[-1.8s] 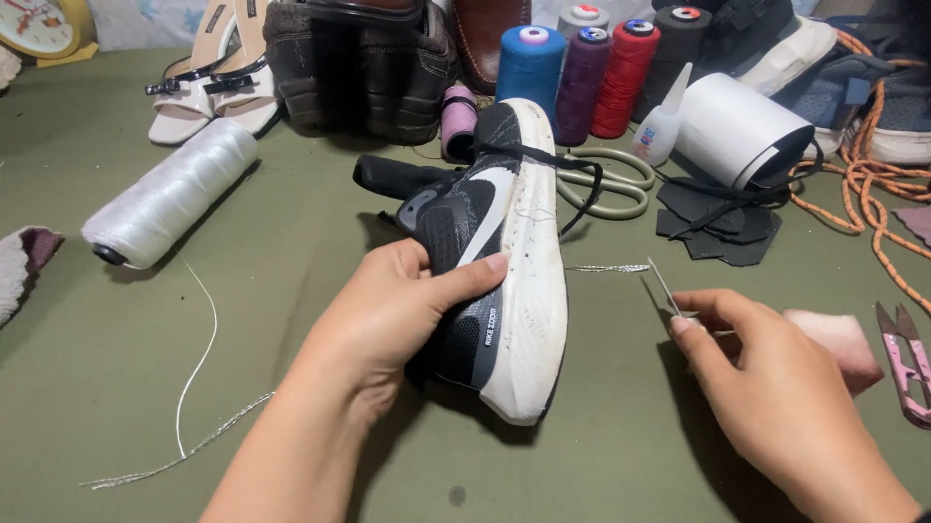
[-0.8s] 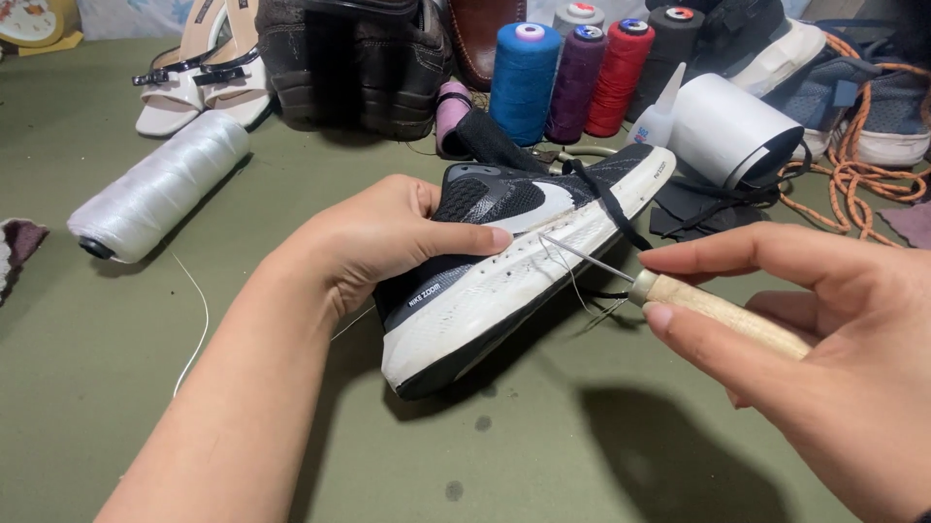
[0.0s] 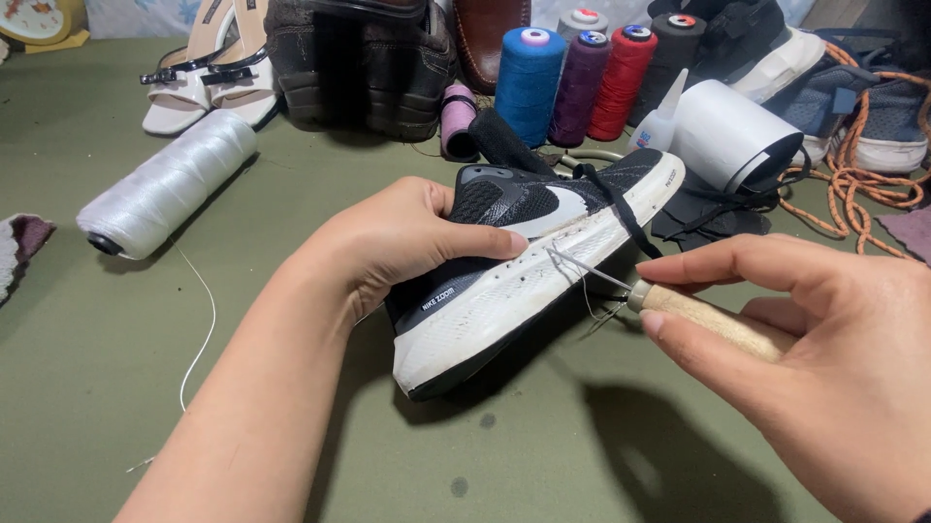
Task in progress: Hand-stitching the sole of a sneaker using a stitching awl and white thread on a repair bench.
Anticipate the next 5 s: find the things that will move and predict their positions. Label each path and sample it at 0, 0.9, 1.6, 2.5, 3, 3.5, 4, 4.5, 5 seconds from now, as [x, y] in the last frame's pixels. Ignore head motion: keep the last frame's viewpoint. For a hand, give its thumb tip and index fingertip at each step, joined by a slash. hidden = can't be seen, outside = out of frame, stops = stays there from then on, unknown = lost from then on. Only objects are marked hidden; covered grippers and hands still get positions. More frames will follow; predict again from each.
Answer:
black Nike sneaker with white sole: [524, 264] [527, 265] [539, 267] [499, 236] [505, 231] [510, 235] [508, 224] [503, 263] [503, 263]
stitching awl with wooden handle: [684, 309] [667, 302] [673, 304] [595, 341] [598, 340] [606, 345] stops
length of white stitching thread: [586, 295] [586, 295] [586, 295] [417, 257] [418, 260] [423, 266] [403, 252] [496, 270] [465, 254]
left hand: [526, 254]/[517, 250] [541, 273]/[537, 247] [549, 289]/[540, 259] [495, 310]/[525, 323] [519, 306]/[536, 315] [515, 344]/[537, 320] [487, 328]/[501, 276] [453, 263]/[484, 278] [457, 231]/[453, 250]
right hand: [649, 307]/[641, 287] [639, 307]/[647, 294] [642, 314]/[650, 301] [583, 349]/[582, 331] [588, 351]/[583, 328] [595, 354]/[590, 331] [591, 355]/[587, 335] [591, 355]/[589, 337] [593, 357]/[593, 342]

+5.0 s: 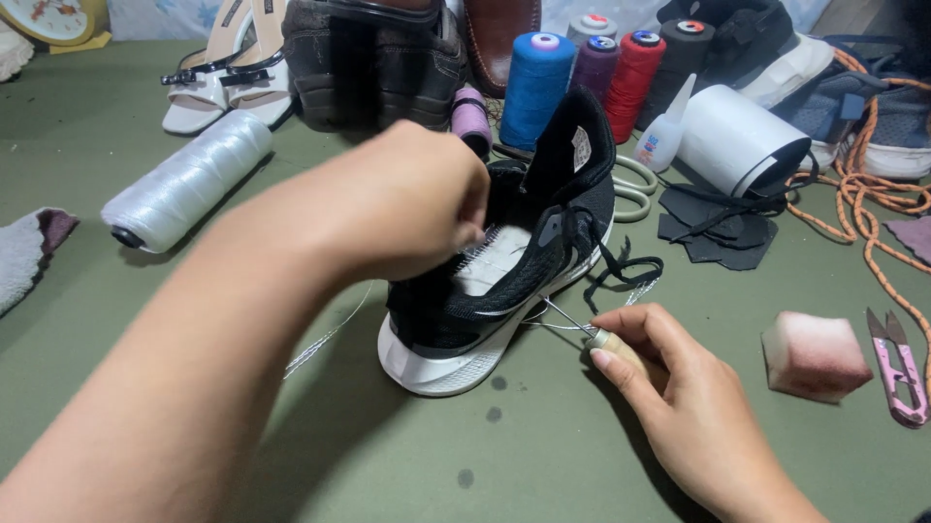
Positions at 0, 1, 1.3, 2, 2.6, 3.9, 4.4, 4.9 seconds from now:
black Nike sneaker with white sole: [512, 261] [544, 202] [536, 204] [600, 141] [585, 148] [518, 195] [509, 172] [523, 169]
stitching awl with wooden handle: [612, 347] [626, 332] [632, 329] [639, 348] [646, 367] [547, 313] [554, 318] [577, 350]
length of white stitching thread: [477, 250] [448, 227] [448, 241] [465, 171] [465, 165] [405, 200] [384, 219] [401, 195]
left hand: [468, 229]/[464, 248] [511, 314]/[540, 313] [518, 322]/[544, 310] [609, 273]/[630, 256] [572, 268]/[584, 262] [482, 255]/[490, 241] [476, 252]/[487, 276] [497, 244]/[503, 260]
right hand: [599, 356]/[600, 341] [614, 347]/[607, 312] [629, 343]/[612, 310] [649, 307]/[625, 313] [617, 310]/[604, 284] [538, 312]/[527, 281] [549, 311]/[528, 281] [558, 299]/[521, 267]

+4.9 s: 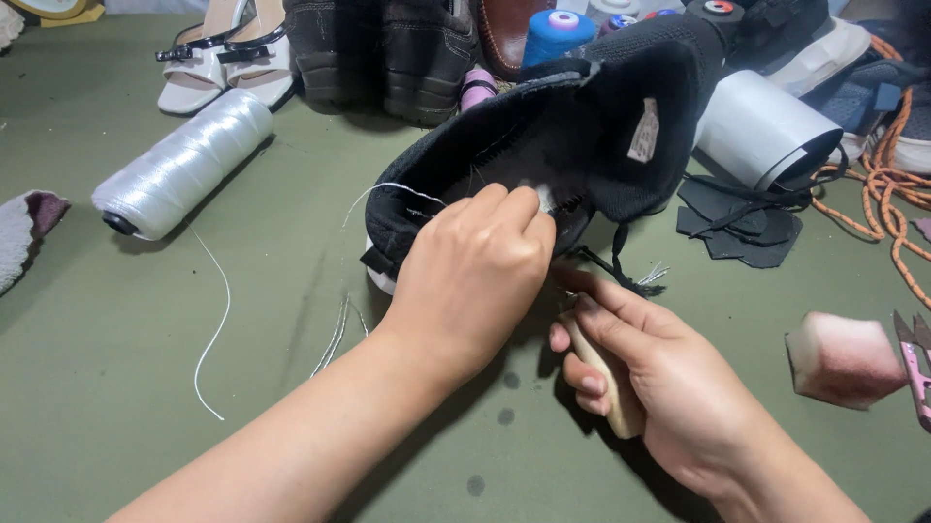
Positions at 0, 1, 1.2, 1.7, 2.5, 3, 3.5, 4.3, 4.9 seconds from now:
black Nike sneaker with white sole: [541, 163] [577, 171] [579, 169] [573, 172] [579, 180] [581, 192] [554, 176] [558, 236] [557, 234]
stitching awl with wooden handle: [596, 360] [603, 289] [597, 287] [605, 298] [603, 305] [603, 314] [677, 318] [703, 331] [680, 322]
length of white stitching thread: [407, 190] [560, 272] [558, 274] [555, 270] [563, 275] [567, 278] [587, 269] [612, 279] [615, 260]
left hand: [511, 243]/[517, 261] [532, 217]/[534, 206] [530, 220]/[532, 209] [536, 228]/[535, 207] [550, 251]/[543, 206] [554, 261]/[543, 216] [557, 231]/[522, 195] [584, 240]/[543, 224] [580, 236]/[543, 228]
right hand: [577, 306]/[536, 269] [605, 278]/[569, 256] [605, 292]/[582, 261] [611, 284]/[568, 267] [609, 308]/[581, 286] [603, 329]/[590, 295] [683, 327]/[649, 278] [696, 330]/[655, 307] [669, 326]/[636, 294]

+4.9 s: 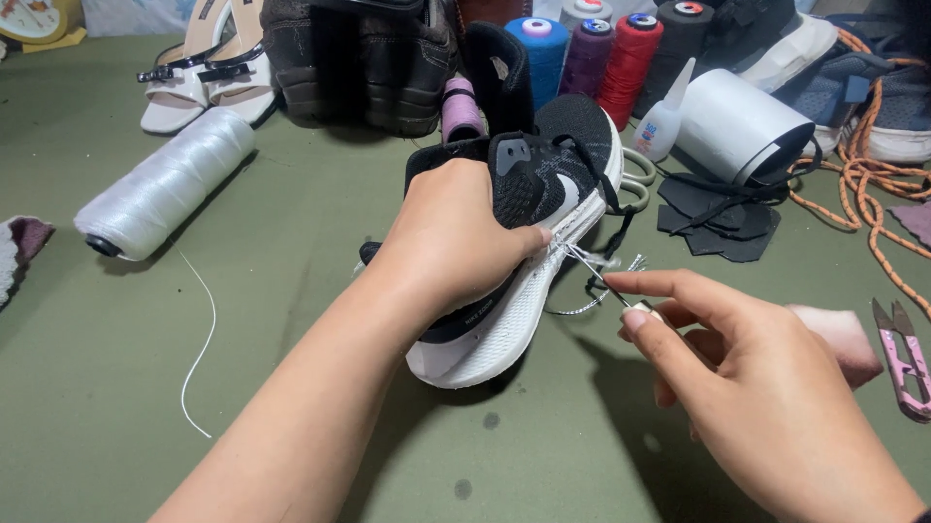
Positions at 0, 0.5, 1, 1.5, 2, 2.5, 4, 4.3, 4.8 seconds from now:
black Nike sneaker with white sole: [521, 235] [519, 236] [520, 236] [519, 236] [520, 237] [518, 238] [448, 260] [496, 255] [495, 247]
stitching awl with wooden handle: [643, 317] [638, 318] [639, 313] [640, 316] [644, 310] [776, 268] hidden hidden [697, 373]
length of white stitching thread: [579, 259] [569, 261] [570, 255] [569, 255] [573, 251] [676, 193] [483, 230] [534, 207] [513, 235]
left hand: [542, 236]/[508, 231] [541, 238]/[505, 226] [543, 237]/[514, 216] [543, 237]/[512, 220] [543, 237]/[512, 218] [538, 237]/[509, 219] [356, 231]/[368, 244] [431, 262]/[441, 239] [451, 306]/[474, 297]
right hand: [632, 321]/[601, 290] [629, 322]/[597, 294] [639, 324]/[599, 285] [639, 326]/[602, 288] [641, 323]/[604, 284] [784, 217]/[789, 168] [507, 220]/[482, 249] [580, 194]/[554, 216] [523, 252]/[526, 278]

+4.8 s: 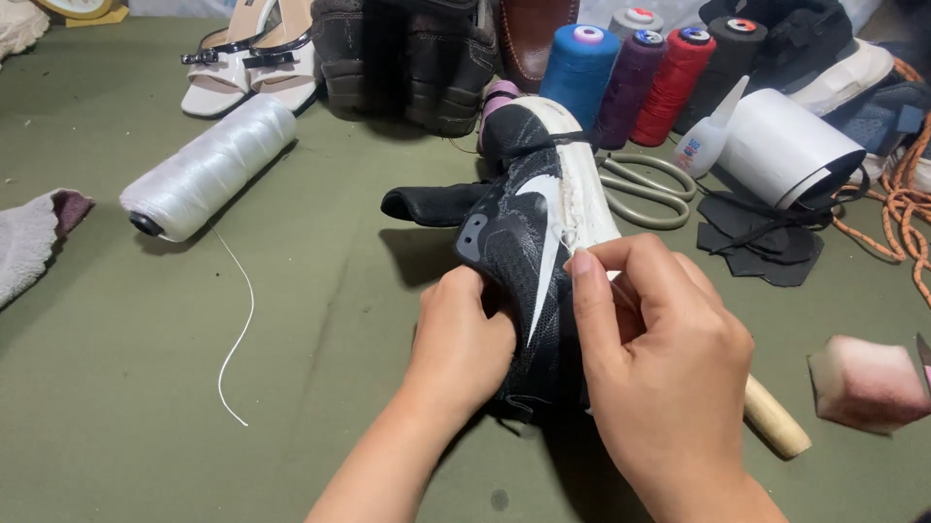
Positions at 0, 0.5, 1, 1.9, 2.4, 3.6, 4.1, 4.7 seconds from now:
length of white stitching thread: [567, 244] [561, 252] [439, 306] [585, 263] [407, 337] stops
left hand: [493, 311]/[515, 303] [450, 318]/[487, 310] [369, 343]/[409, 353] [530, 292]/[539, 276] [539, 301]/[548, 286] [536, 307]/[548, 299] [530, 311]/[545, 304] [526, 312]/[540, 309]
right hand: [586, 263]/[585, 289] [570, 264]/[581, 297] [568, 268]/[581, 306] [592, 272]/[598, 318] [587, 274]/[599, 319] [592, 272]/[604, 317] [598, 272]/[610, 319] [599, 279]/[613, 329]

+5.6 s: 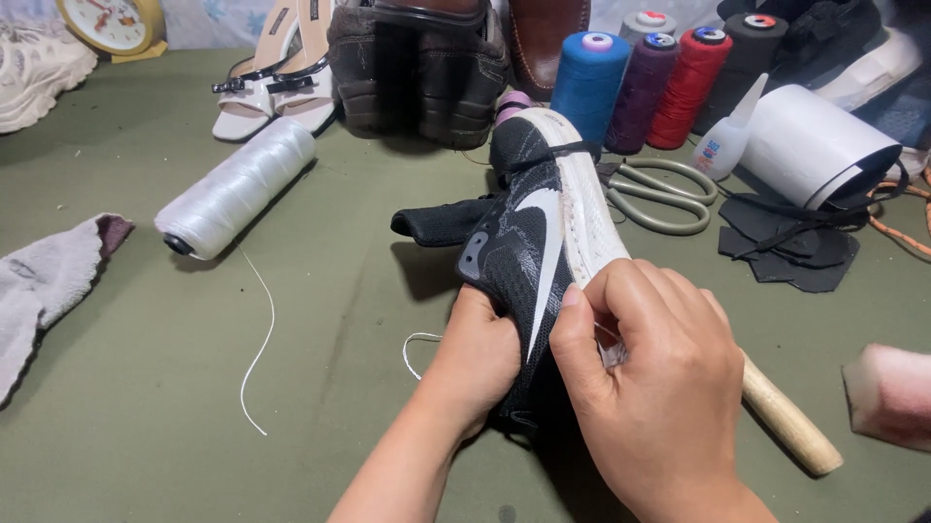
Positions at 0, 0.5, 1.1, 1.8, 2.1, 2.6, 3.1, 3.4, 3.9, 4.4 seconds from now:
black Nike sneaker with white sole: [541, 269] [528, 263] [511, 267] [546, 256] [549, 262] [554, 259] [534, 272] [542, 267] [543, 258] [565, 245]
length of white stitching thread: [416, 346] [582, 322] [465, 336] [395, 380] [384, 395] [370, 401] [644, 272] [640, 293] [631, 340] [599, 392]
left hand: [519, 320]/[534, 320] [493, 322]/[506, 325] [357, 332]/[370, 312] [549, 252]/[569, 250] [552, 260]/[574, 271] [556, 253]/[566, 265] [558, 220]/[546, 221] [557, 231]/[552, 242] [544, 226]/[516, 220] [561, 203]/[551, 218]
right hand: [579, 294]/[602, 342] [560, 293]/[586, 339] [538, 296]/[565, 344] [568, 296]/[588, 343] [569, 305]/[591, 351] [585, 303]/[607, 348] [695, 277]/[669, 310] [695, 307]/[687, 349] [722, 384]/[721, 426] [698, 459]/[722, 463]

